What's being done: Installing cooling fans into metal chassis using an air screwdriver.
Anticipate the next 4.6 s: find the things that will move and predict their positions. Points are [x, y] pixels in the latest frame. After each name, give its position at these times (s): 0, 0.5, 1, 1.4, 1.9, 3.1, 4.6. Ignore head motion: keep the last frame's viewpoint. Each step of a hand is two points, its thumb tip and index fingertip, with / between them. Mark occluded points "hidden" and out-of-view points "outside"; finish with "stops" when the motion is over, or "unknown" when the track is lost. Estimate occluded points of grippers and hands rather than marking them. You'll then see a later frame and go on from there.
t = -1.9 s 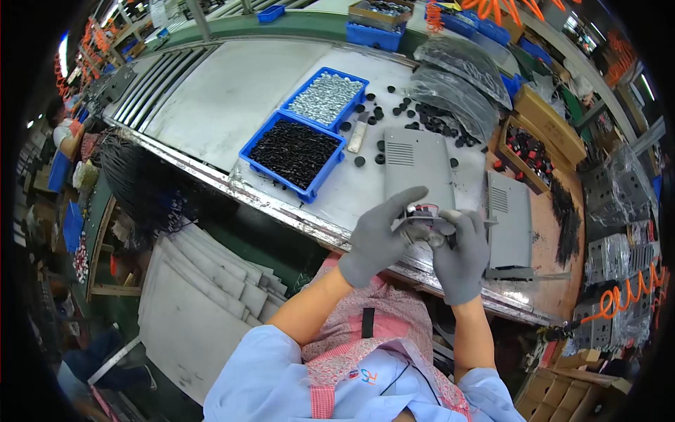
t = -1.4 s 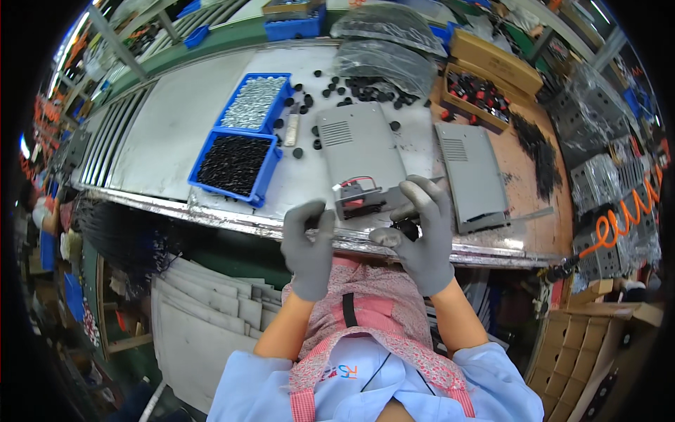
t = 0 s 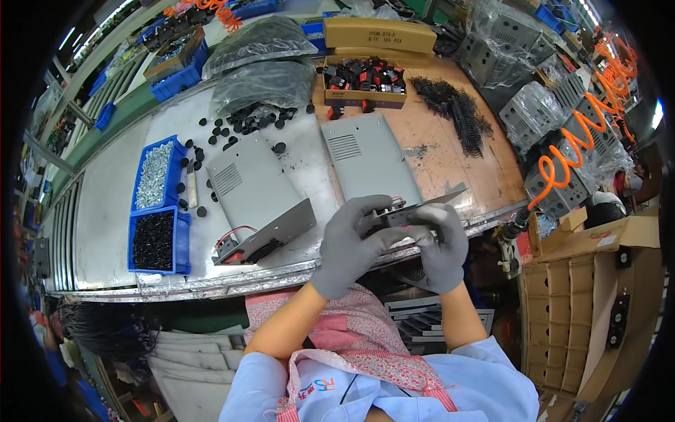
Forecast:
grey metal chassis with fan: [258, 198] [258, 198] [258, 198] [241, 199] [109, 222] hidden hidden
grey metal chassis with fan: [373, 171] [369, 168] [355, 178] [355, 183] [352, 223] [85, 197] hidden
left hand: [402, 234]/[386, 202] [386, 224]/[363, 191] [376, 220]/[365, 192] [291, 224]/[285, 219] [57, 251]/[55, 233] [96, 221]/[93, 220] [132, 304]/[131, 307]
right hand: [408, 237]/[424, 212] [389, 223]/[394, 199] [388, 223]/[403, 196] [433, 207]/[437, 195] [443, 233]/[455, 221] [271, 264]/[255, 262] [306, 251]/[304, 243]

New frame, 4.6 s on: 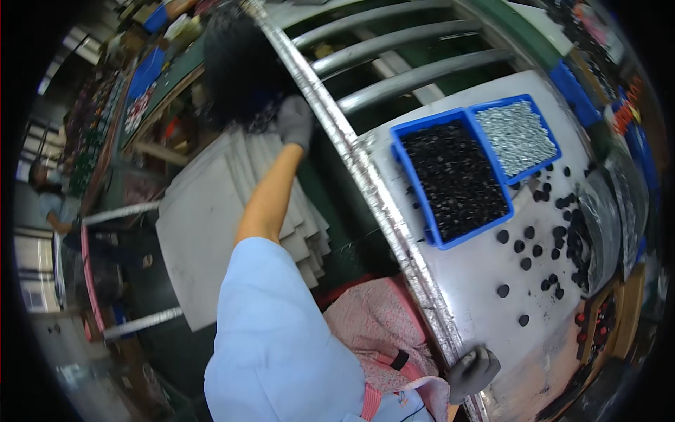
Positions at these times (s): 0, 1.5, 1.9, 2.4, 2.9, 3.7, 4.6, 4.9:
large white plastic board: [206, 237] [208, 240] [216, 240] [253, 257] [296, 226] [317, 73] [346, 42] [362, 5]
left hand: [306, 104]/[299, 100] [281, 291]/[282, 284] [323, 296]/[322, 287] [274, 218]/[273, 207] [234, 277]/[244, 271] [233, 119]/[241, 113] [282, 94]/[277, 85] [366, 102]/[352, 70]
right hand: [477, 355]/[482, 349] [483, 353]/[488, 347] [387, 335]/[386, 327] [322, 322]/[328, 308] [341, 324]/[349, 296] [391, 286]/[385, 265] [482, 337]/[484, 329] [483, 337]/[487, 331]

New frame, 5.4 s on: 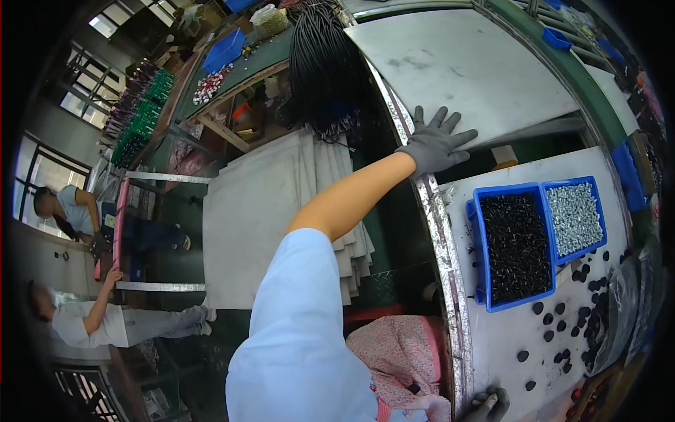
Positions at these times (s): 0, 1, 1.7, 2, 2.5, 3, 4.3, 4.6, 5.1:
large white plastic board: [459, 76] [486, 57] [492, 69] [494, 74] [498, 85] stops
bare grey vented chassis panel: hidden hidden hidden hidden outside outside [553, 388] outside outside
left hand: [467, 157]/[471, 132] [445, 112]/[442, 95] [446, 126]/[450, 103] [444, 124]/[446, 100] [447, 148]/[446, 120] [428, 132]/[426, 112] [548, 394]/[561, 375] outside outside
right hand: [492, 396]/[498, 390] outside outside outside outside outside outside outside outside

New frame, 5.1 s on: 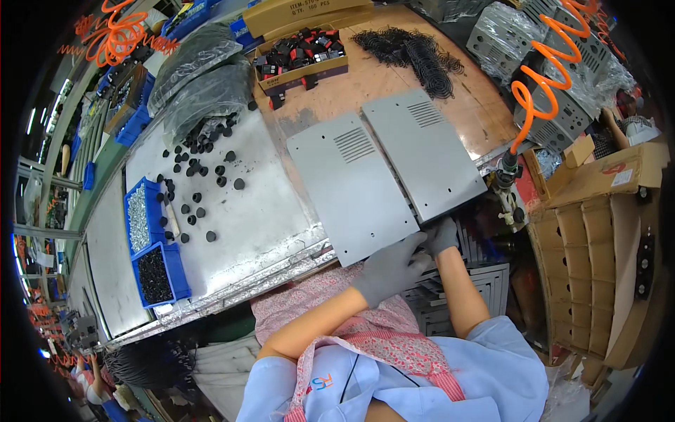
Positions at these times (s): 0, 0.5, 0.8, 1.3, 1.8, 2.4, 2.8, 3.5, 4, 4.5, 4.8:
bare grey vented chassis panel: [424, 153] [416, 150] [414, 143] [404, 153] stops
left hand: [428, 261]/[423, 235] [350, 258]/[349, 245] [296, 243]/[284, 226] [214, 182]/[191, 177] [208, 164]/[201, 164] [218, 172]/[205, 166] [221, 178]/[211, 181] [180, 199]/[185, 183] [197, 185]/[199, 176] [301, 157]/[299, 154] [336, 139]/[333, 133]
right hand: [435, 213]/[426, 206] [464, 176]/[468, 165] [437, 152]/[447, 138] [267, 202]/[245, 177] [224, 153]/[206, 141] [235, 157]/[227, 142] [229, 159]/[236, 146] [343, 89]/[337, 97] [373, 112]/[373, 102] [357, 130]/[357, 120] [368, 118]/[364, 110]

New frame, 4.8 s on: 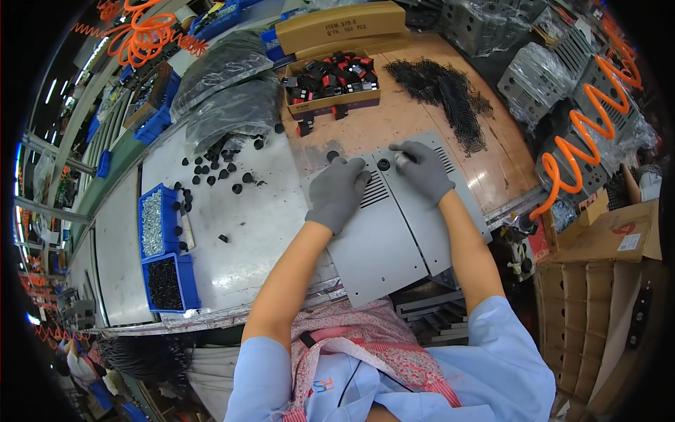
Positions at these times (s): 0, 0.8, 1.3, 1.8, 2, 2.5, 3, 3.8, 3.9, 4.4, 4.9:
left hand: [363, 175]/[361, 168] [342, 209]/[329, 195] [339, 213]/[351, 204] [401, 250]/[401, 235] [402, 254]/[405, 237] [385, 252]/[391, 243] [374, 256]/[377, 238] [366, 266]/[361, 258] [340, 243]/[352, 244] [234, 210]/[249, 201] [166, 222]/[157, 218]
right hand: [397, 157]/[394, 147] [426, 142]/[426, 133] [429, 178]/[422, 171] [430, 189]/[425, 181] [437, 196]/[433, 187] [454, 207]/[458, 193] [436, 220]/[439, 200] [396, 239]/[392, 224] [388, 233]/[383, 220] [341, 263]/[331, 243] [517, 237]/[518, 228]

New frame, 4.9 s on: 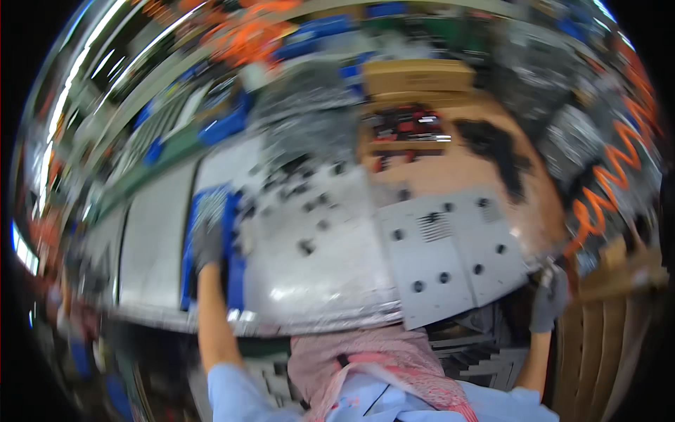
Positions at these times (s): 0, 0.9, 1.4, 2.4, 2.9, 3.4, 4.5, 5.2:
air screwdriver: [551, 272] [538, 258] [556, 244] [532, 280] [507, 311] [500, 323] [495, 270] [422, 180]
round black rubber foot: [399, 234] [399, 234] [399, 234] [399, 234] [399, 234] [399, 234] [388, 227] [384, 221]
left hand: [215, 227]/[206, 222] [194, 209]/[199, 215] [189, 215]/[194, 223] [384, 280]/[394, 278] [410, 277]/[424, 287] [411, 269]/[425, 289] [394, 232]/[383, 221] [389, 225]/[382, 215]
right hand: [547, 275]/[548, 267] [537, 261]/[541, 248] [545, 253]/[554, 247] [505, 293]/[500, 248] [495, 330]/[499, 284] [484, 347]/[491, 299] [477, 279]/[483, 232] [386, 189]/[386, 174]

